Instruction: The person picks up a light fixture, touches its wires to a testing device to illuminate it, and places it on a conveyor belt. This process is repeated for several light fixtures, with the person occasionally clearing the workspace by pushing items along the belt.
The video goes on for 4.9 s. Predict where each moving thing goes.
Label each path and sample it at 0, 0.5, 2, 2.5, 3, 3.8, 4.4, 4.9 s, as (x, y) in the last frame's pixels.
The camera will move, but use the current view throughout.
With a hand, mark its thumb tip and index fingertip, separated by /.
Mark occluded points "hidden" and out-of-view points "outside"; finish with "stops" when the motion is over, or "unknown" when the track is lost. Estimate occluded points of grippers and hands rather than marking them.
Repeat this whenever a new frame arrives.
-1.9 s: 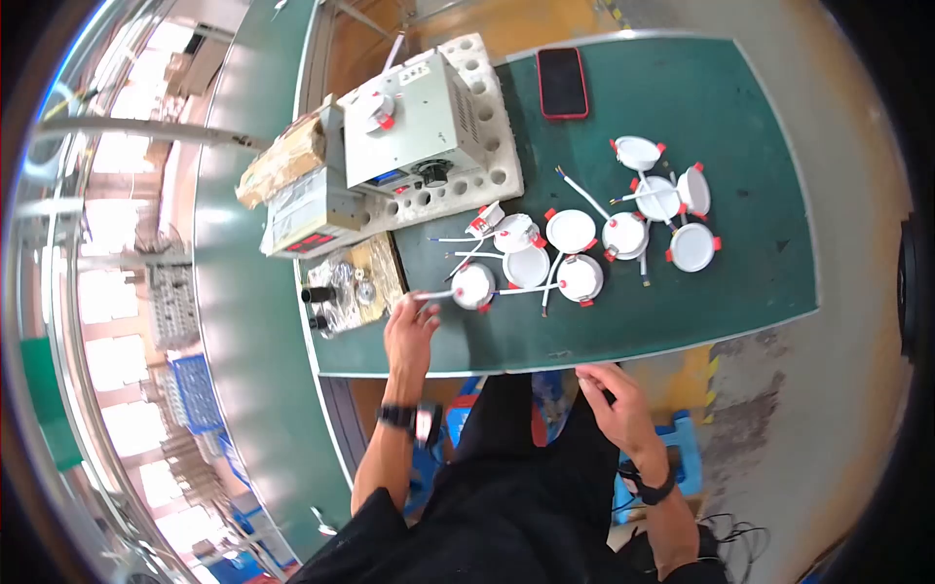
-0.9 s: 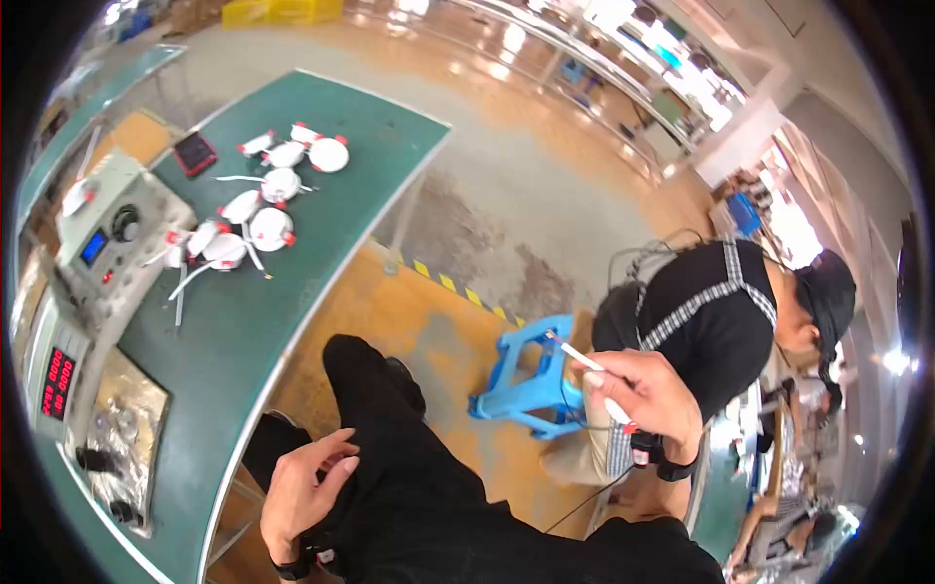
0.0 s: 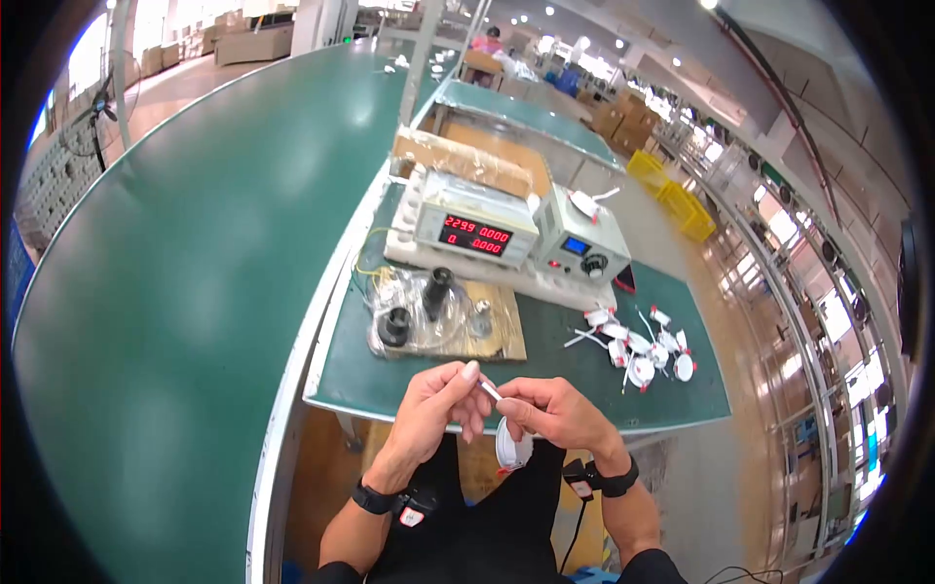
white round downlight with red clips: (513, 444) (540, 434) (525, 385) (522, 381) stops
left hand: (468, 363)/(486, 389) (485, 361)/(507, 377) (540, 388)/(536, 374) (537, 382)/(532, 366) stops
right hand: (503, 405)/(492, 414) (525, 395)/(517, 404) (507, 322)/(498, 337) (497, 322)/(494, 341) stops

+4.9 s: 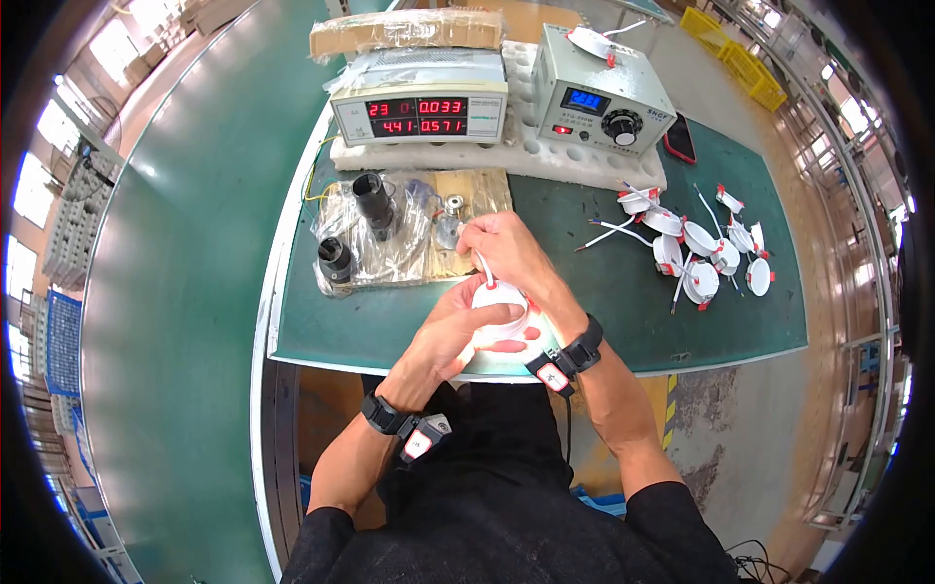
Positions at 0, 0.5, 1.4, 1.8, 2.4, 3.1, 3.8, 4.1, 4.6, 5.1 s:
white round downlight with red clips: (500, 308) (525, 340) (506, 309) (503, 308) (503, 309) (504, 304) (252, 505) (197, 541) stops
white round downlight with red clips: (700, 282) (700, 282) (700, 282) (700, 282) (700, 282) (700, 282) (706, 285) (658, 352) (540, 427) (523, 389)
left hand: (519, 313)/(521, 288) (545, 347)/(544, 317) (518, 307)/(521, 280) (522, 307)/(523, 283) (520, 307)/(525, 288) (512, 288)/(524, 285) (185, 491)/(169, 498) (365, 407)/(365, 379) (423, 334)/(455, 354) (464, 298)/(482, 283)
right hand: (465, 235)/(467, 257) (488, 252)/(484, 277) (464, 233)/(473, 259) (466, 231)/(473, 257) (467, 233)/(473, 259) (464, 230)/(473, 257) (687, 278)/(689, 270) (658, 320)/(662, 312) (484, 388)/(480, 376) (489, 298)/(481, 325)

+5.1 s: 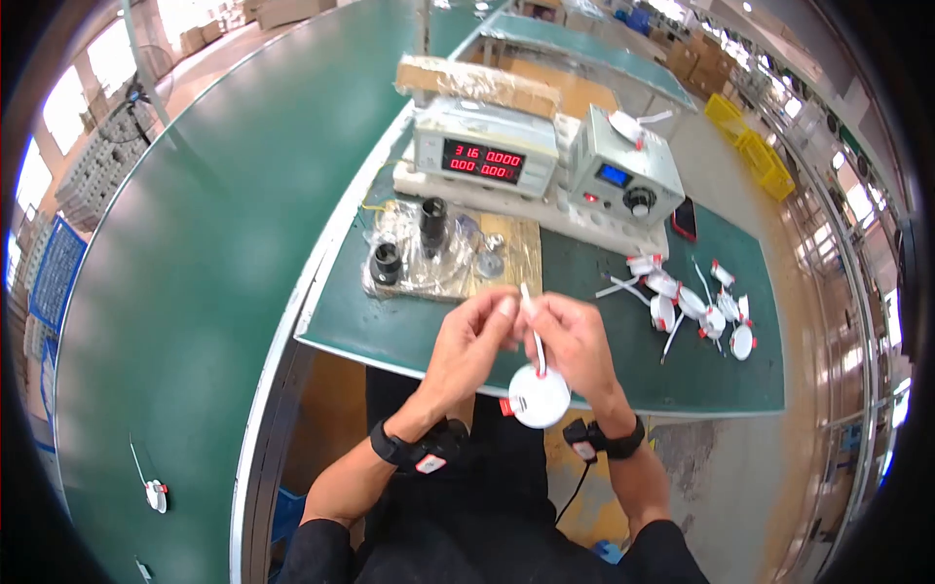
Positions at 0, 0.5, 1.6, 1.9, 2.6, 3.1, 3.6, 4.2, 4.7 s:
white round downlight with red clips: (538, 396) (525, 347) (524, 325) (524, 323) (525, 322) (527, 323) (528, 322) (191, 478) (177, 495)
left hand: (510, 305)/(521, 298) (534, 350)/(541, 329) (532, 328)/(540, 311) (535, 327)/(541, 309) (542, 325)/(544, 321) (539, 330)/(543, 319) (538, 322)/(545, 315) (174, 467)/(159, 473) (383, 353)/(372, 324)
right hand: (532, 305)/(519, 328) (517, 273)/(511, 295) (506, 265)/(511, 289) (508, 267)/(511, 290) (507, 268)/(510, 291) (508, 267)/(509, 290) (508, 268)/(508, 289) (651, 301)/(655, 294) (635, 313)/(636, 301)

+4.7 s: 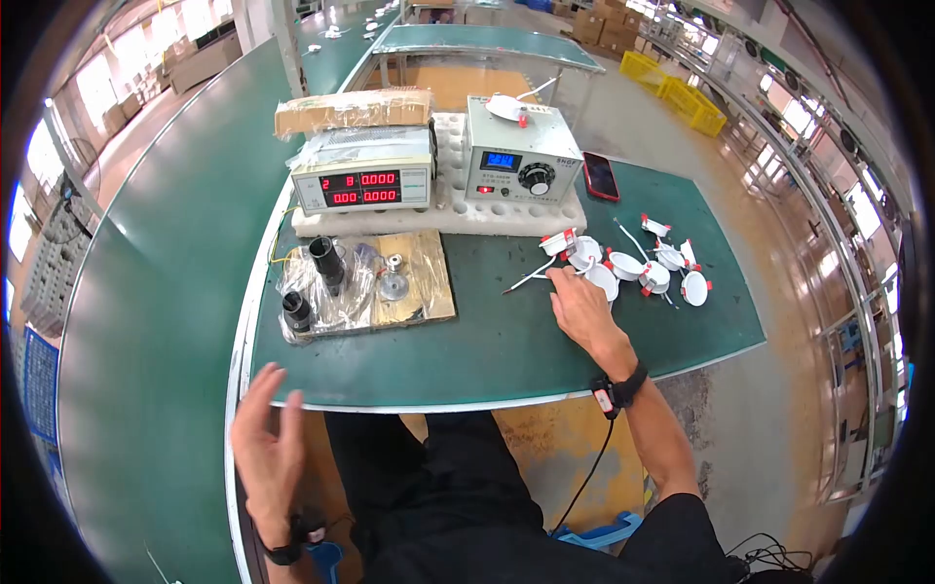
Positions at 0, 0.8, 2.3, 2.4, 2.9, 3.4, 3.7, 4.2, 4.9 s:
white round downlight with red clips: (191, 571) outside stops
white round downlight with red clips: (600, 282) (473, 449) (436, 348) (436, 347) (433, 345) (435, 345) (435, 345) (435, 347) (213, 485)
left hand: (292, 400)/(278, 375) (383, 329)/(411, 338) (445, 347)/(449, 323) (444, 344)/(448, 321) (443, 343)/(447, 321) (446, 344)/(450, 321) (450, 342)/(452, 321) (448, 345)/(452, 326) (199, 458)/(204, 454)
right hand: (558, 294)/(556, 282) (433, 377)/(434, 379) (403, 289)/(410, 307) (403, 286)/(410, 304) (400, 285)/(410, 305) (404, 286)/(415, 306) (403, 285)/(413, 306) (404, 287)/(414, 306) (531, 282)/(524, 271)

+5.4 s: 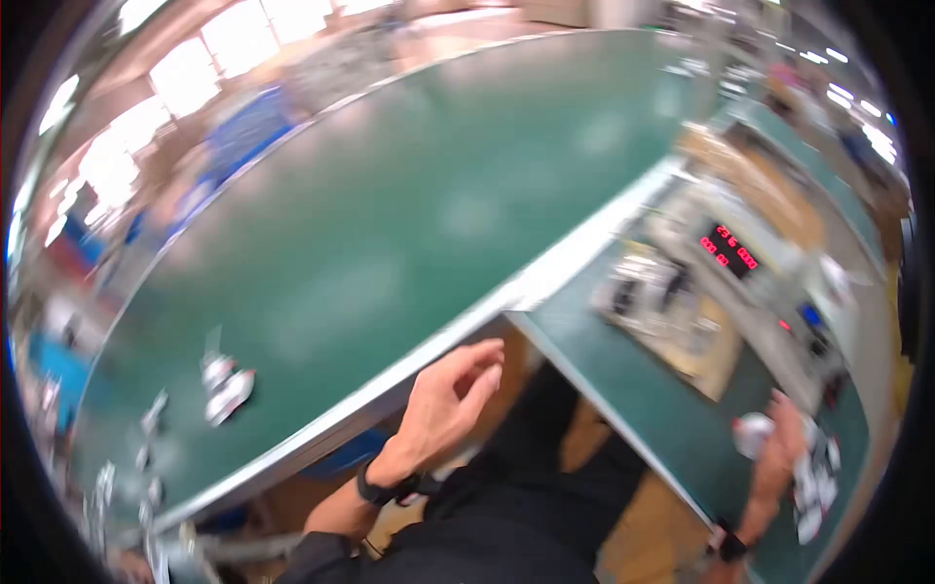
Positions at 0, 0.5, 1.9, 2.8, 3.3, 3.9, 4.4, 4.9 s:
white round downlight with red clips: (754, 434) (722, 471) (692, 417) (693, 416) (694, 416) (379, 336) (336, 353) (299, 367)
white round downlight with red clips: (804, 432) (804, 432) (804, 432) (804, 432) (804, 432) (804, 432) (751, 448) (702, 469)
left hand: (493, 375)/(495, 346) (728, 370)/(725, 395) (710, 420)/(709, 409) (710, 421)/(714, 415) (714, 411)/(715, 414) (376, 305)/(383, 312) (399, 300)/(400, 282) (717, 375)/(720, 399)
right hand: (773, 423)/(774, 403) (719, 428)/(711, 427) (710, 348)/(698, 366) (712, 350)/(701, 370) (712, 351)/(701, 369) (803, 465)/(808, 446) (779, 436)/(790, 411) (718, 425)/(708, 419)

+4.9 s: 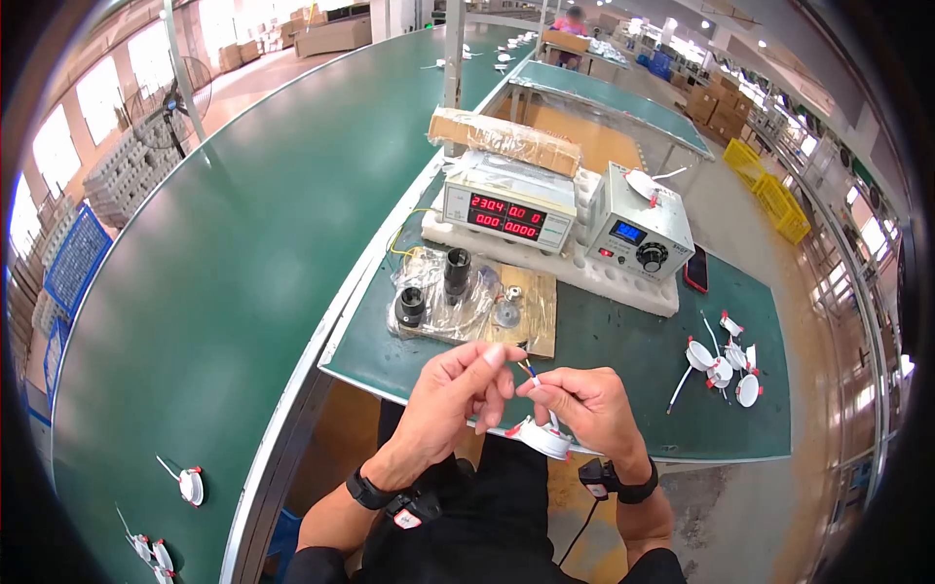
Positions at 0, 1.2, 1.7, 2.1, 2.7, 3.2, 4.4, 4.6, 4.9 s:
white round downlight with red clips: (542, 437) (503, 453) (498, 433) (523, 411) (515, 392) (546, 418) (561, 452) (548, 448) (549, 438)
left hand: (498, 351)/(519, 369) (425, 395)/(425, 392) (401, 395)/(408, 358) (486, 388)/(523, 384) (508, 385)/(519, 351) (541, 400)/(554, 386) (532, 359)/(531, 367) (530, 362)/(552, 375) (526, 365)/(543, 368)
right hand: (533, 392)/(523, 389) (451, 394)/(467, 415) (451, 373)/(450, 374) (525, 328)/(511, 339) (539, 373)/(522, 385) (543, 369)/(549, 370) (533, 395)/(537, 400) (527, 393)/(530, 399) (531, 385)/(528, 385)

